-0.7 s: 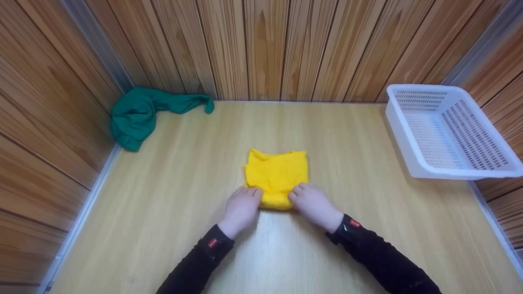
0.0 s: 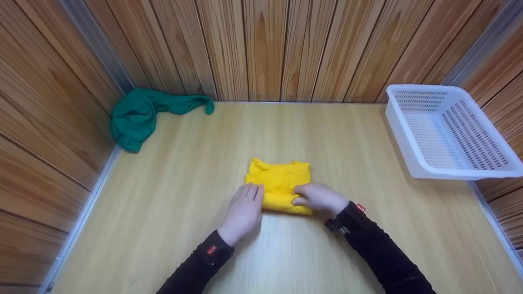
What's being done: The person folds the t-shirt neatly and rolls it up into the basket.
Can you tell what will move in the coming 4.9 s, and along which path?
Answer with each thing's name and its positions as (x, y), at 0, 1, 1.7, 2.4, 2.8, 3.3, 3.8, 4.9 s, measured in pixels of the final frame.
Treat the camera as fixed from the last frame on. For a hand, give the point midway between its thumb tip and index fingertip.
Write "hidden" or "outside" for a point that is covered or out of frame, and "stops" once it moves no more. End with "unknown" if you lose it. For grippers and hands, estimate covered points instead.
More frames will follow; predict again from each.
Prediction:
left hand: (264, 194) (266, 197) (266, 199) (267, 193) (267, 193) (266, 187) (263, 180) (262, 175)
right hand: (297, 203) (300, 201) (298, 199) (297, 197) (295, 198) (294, 190) (295, 183) (295, 178)

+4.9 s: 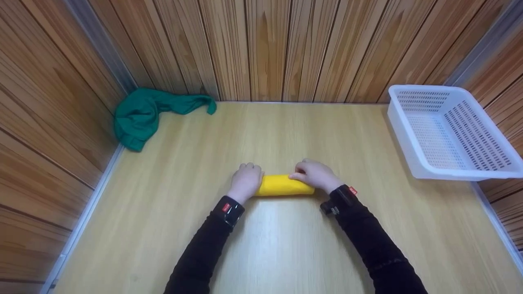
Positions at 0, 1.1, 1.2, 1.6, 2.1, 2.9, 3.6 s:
yellow t-shirt: (280, 185) (278, 187) (278, 187) (279, 190) (305, 193) (410, 149) hidden
left hand: (264, 174) (264, 175) (265, 175) (264, 179) (262, 188) (259, 189) unknown
right hand: (297, 177) (285, 192) (285, 192) (286, 194) (313, 196) (410, 155) unknown

